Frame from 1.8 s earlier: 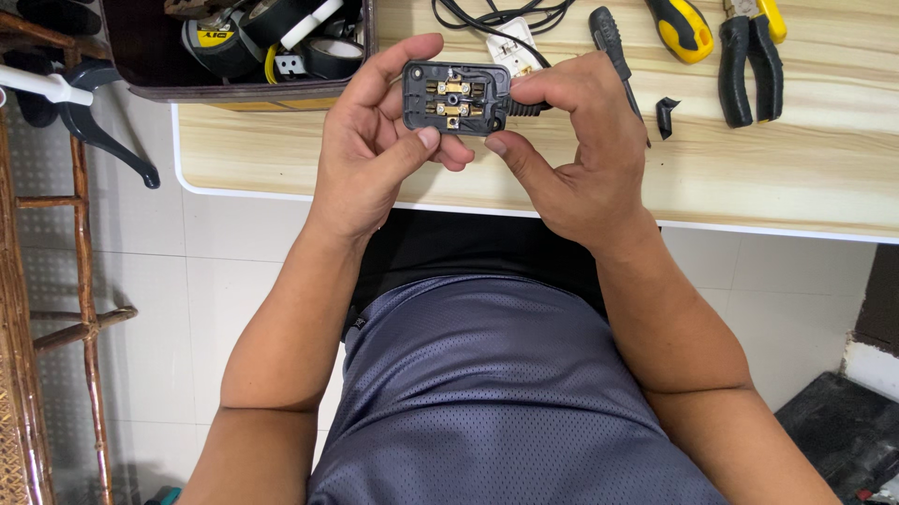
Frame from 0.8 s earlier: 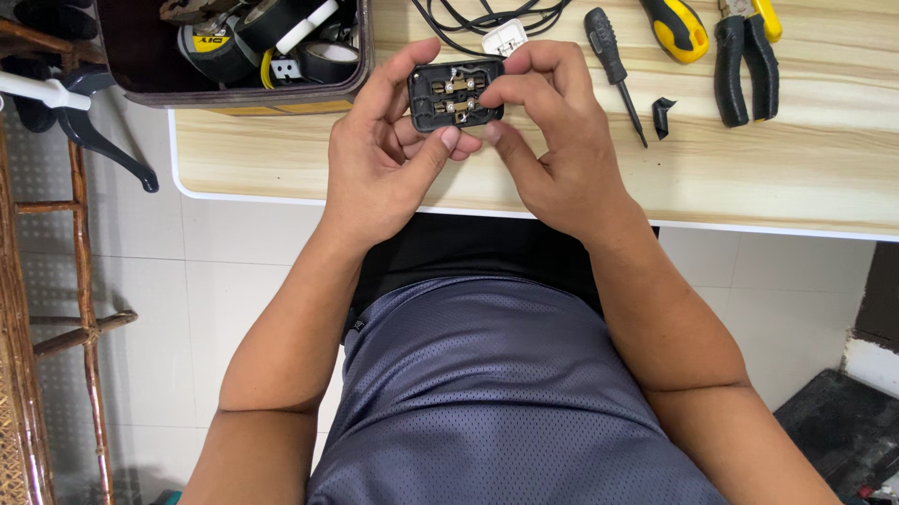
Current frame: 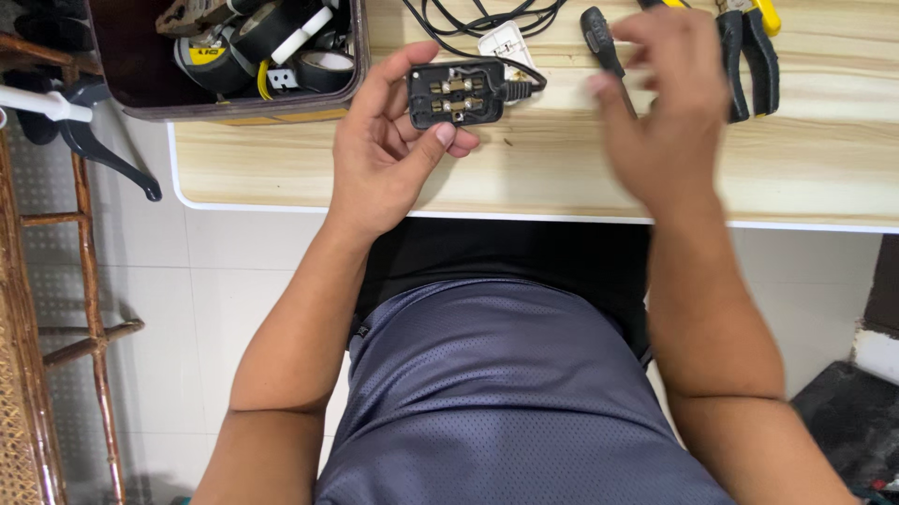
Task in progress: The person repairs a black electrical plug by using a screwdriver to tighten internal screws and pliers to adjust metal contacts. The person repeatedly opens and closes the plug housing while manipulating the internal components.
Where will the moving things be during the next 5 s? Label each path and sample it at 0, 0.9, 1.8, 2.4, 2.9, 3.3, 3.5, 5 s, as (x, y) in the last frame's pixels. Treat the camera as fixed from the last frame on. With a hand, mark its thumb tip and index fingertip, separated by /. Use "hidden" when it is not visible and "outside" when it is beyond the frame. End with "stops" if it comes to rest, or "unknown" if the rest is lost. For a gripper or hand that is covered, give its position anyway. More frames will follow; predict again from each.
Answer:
black electrical plug with cord: (457, 93) (467, 111) (475, 111) (476, 114) (446, 137) (445, 135) (447, 134) (448, 143)
black screwdriver: (608, 56) (665, 52) (643, 72) (634, 82) (521, 169) (513, 172) (521, 168) (524, 182)
left hand: (448, 129)/(426, 48) (485, 147)/(449, 70) (493, 144)/(457, 72) (492, 147)/(460, 74) (453, 154)/(447, 110) (447, 153)/(444, 105) (447, 152)/(444, 103) (451, 158)/(452, 121)
right hand: (587, 85)/(617, 40) (633, 86)/(731, 16) (583, 95)/(675, 41) (631, 97)/(664, 59) (512, 189)/(542, 174) (523, 176)/(547, 194) (524, 178)/(541, 173) (530, 192)/(529, 191)

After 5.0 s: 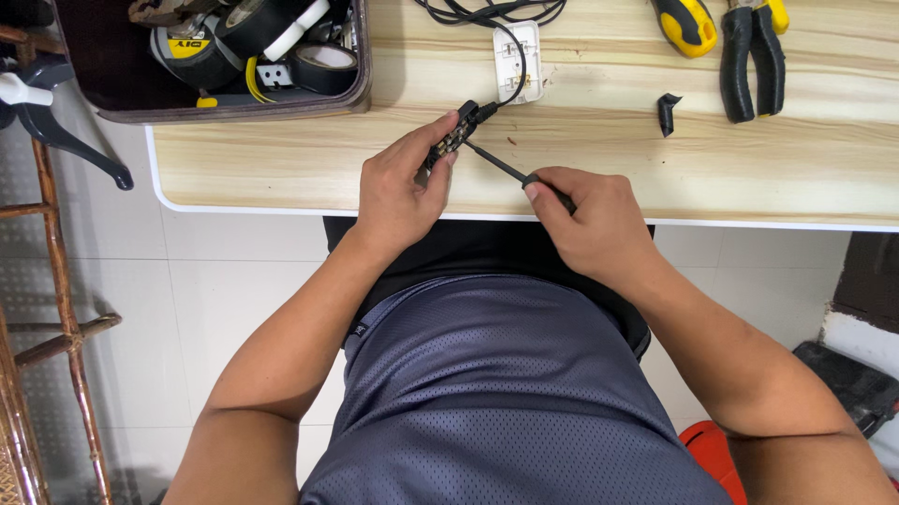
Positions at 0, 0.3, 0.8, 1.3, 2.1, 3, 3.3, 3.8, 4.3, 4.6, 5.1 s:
black electrical plug with cord: (449, 137) (447, 128) (446, 121) (443, 122) (438, 114) (439, 114) (438, 115) stops
black screwdriver: (531, 181) (540, 175) (607, 64) (611, 76) stops
yellow and black screwdriver: (680, 18) (680, 18) (680, 18) outside (562, 192) (557, 193) (560, 191) (561, 194) (564, 191) (565, 188) (557, 187)
left hand: (451, 154)/(454, 115) (451, 147)/(442, 100) (453, 142)/(438, 90) (455, 146)/(438, 92) (444, 132)/(434, 91) (445, 130)/(434, 87) (445, 130)/(433, 90) (443, 140)/(436, 99) (446, 141)/(443, 100) (445, 143)/(442, 103) (444, 136)/(434, 95)
right hand: (534, 189)/(531, 187) (543, 186)/(546, 160) (610, 105)/(620, 60) (684, 10)/outside (582, 216)/(573, 186) (583, 211)/(568, 187) (582, 209)/(567, 186) (588, 209)/(559, 199) (575, 220)/(570, 179) (576, 220)/(567, 178) (564, 221)/(588, 179)

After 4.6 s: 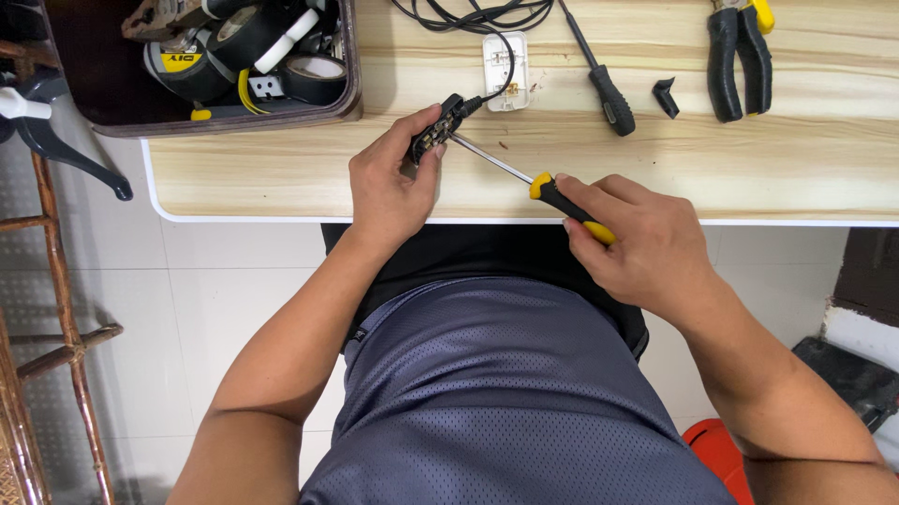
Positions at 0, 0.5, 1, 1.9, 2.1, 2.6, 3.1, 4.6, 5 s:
yellow and black screwdriver: (551, 192) (546, 190) (550, 176) (547, 180) (548, 180) (551, 172) stops
left hand: (439, 146)/(435, 108) (437, 140)/(427, 100) (439, 137)/(426, 96) (439, 137)/(429, 97) (439, 140)/(428, 101) (438, 137)/(425, 97) stops
right hand: (569, 221)/(559, 179) (558, 222)/(581, 180) (573, 211)/(591, 179) (562, 198)/(578, 191) (563, 205)/(575, 188) (571, 192)/(590, 172) (576, 197)/(586, 167) (572, 198)/(587, 170) (574, 193)/(587, 157)

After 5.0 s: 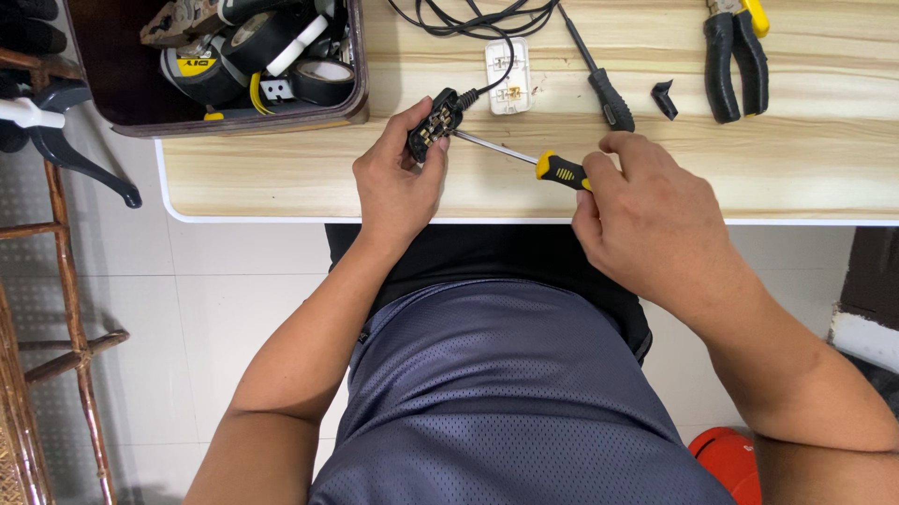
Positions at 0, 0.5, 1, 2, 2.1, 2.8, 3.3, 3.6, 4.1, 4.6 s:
yellow and black screwdriver: (556, 168) (556, 169) (555, 171) (598, 78) (604, 63) stops
right hand: (579, 193)/(591, 158) (585, 196)/(588, 164) (579, 196)/(587, 175) (591, 117)/(616, 72) (589, 108)/(619, 61) (446, 123)/(456, 119) (463, 129)/(459, 127) (490, 140)/(485, 130) (491, 129)/(489, 122) (449, 137)/(454, 129)

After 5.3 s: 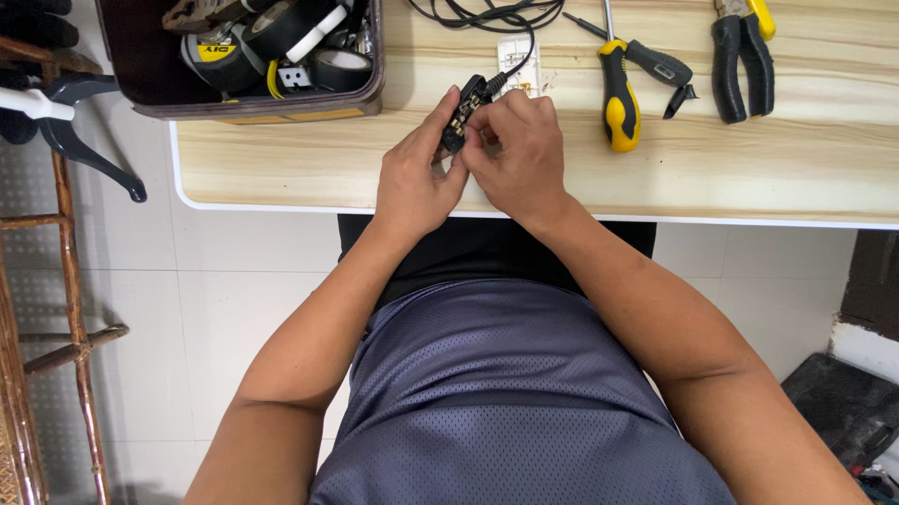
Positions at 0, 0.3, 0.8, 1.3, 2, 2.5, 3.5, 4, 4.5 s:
yellow and black screwdriver: (612, 59) (612, 59) (612, 59) (612, 59) (634, 90) (580, 177) (570, 174) (579, 167) (580, 167)
right hand: (468, 131)/(470, 127) (470, 128)/(475, 122) (474, 136)/(476, 122) (474, 133)/(483, 133) (658, 134)/(665, 119) (630, 202)/(614, 171) (617, 187)/(592, 180) (597, 197)/(597, 156) (598, 197)/(616, 166)

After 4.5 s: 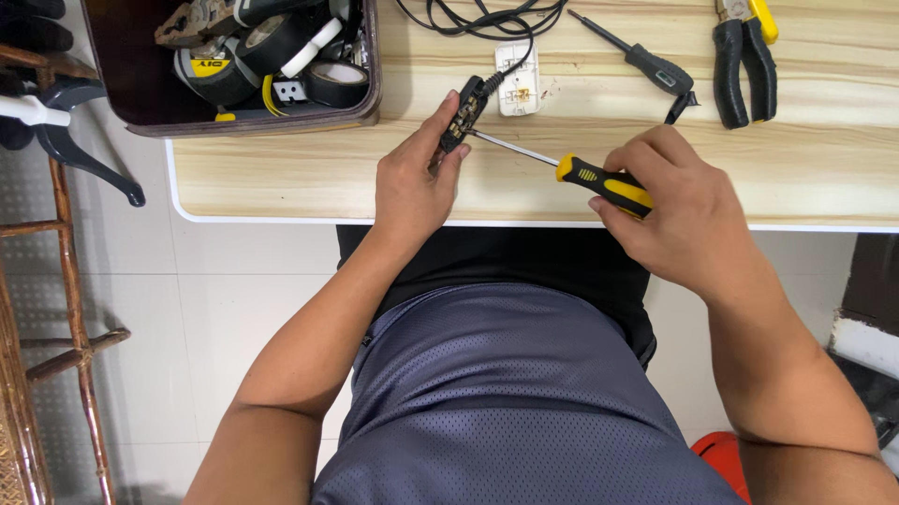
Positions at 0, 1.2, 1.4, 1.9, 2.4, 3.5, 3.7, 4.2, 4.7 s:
left hand: (465, 150)/(454, 92) (464, 146)/(452, 88) (465, 145)/(453, 88) (463, 149)/(453, 91) (464, 146)/(449, 89) (465, 144)/(448, 87) (466, 145)/(450, 89) (464, 145)/(450, 88) (465, 139)/(439, 82)
right hand: (595, 202)/(613, 170) (589, 191)/(604, 168) (596, 191)/(600, 166) (616, 176)/(583, 198) (597, 181)/(592, 157) (595, 193)/(609, 164) (601, 190)/(618, 168) (601, 187)/(620, 160) (604, 189)/(626, 167)

